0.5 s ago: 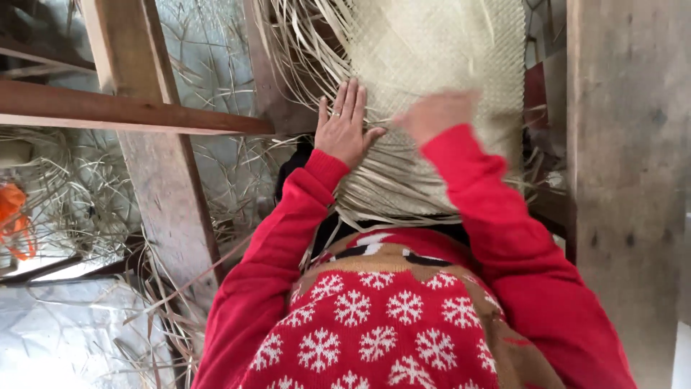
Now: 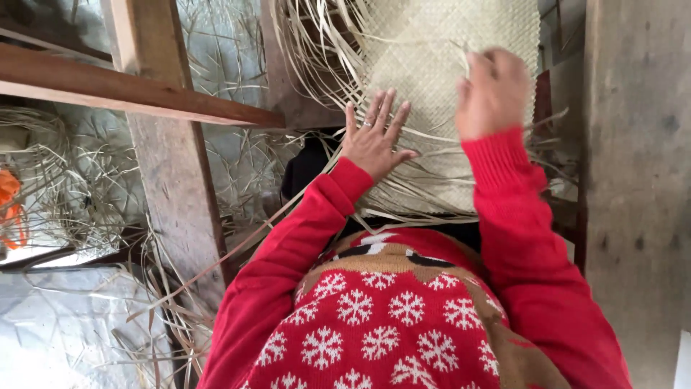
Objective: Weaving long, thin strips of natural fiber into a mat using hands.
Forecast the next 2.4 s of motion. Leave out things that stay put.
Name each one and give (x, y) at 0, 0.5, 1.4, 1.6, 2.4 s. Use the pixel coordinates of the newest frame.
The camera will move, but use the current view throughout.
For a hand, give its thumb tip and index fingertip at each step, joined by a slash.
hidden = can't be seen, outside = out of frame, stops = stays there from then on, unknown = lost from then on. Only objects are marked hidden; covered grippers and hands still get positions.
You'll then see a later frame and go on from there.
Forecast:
thin pale fiber strip: (459, 48) (480, 61) (514, 83) (535, 65) (447, 92)
left hand: (419, 151)/(405, 100) (402, 144)/(383, 93) (408, 108)/(406, 113) (379, 106)/(388, 113) (406, 166)/(418, 156)
right hand: (461, 80)/(472, 64) (558, 20)/(560, 14) (428, 105)/(436, 109) (504, 74)/(499, 84) (454, 94)/(433, 79)

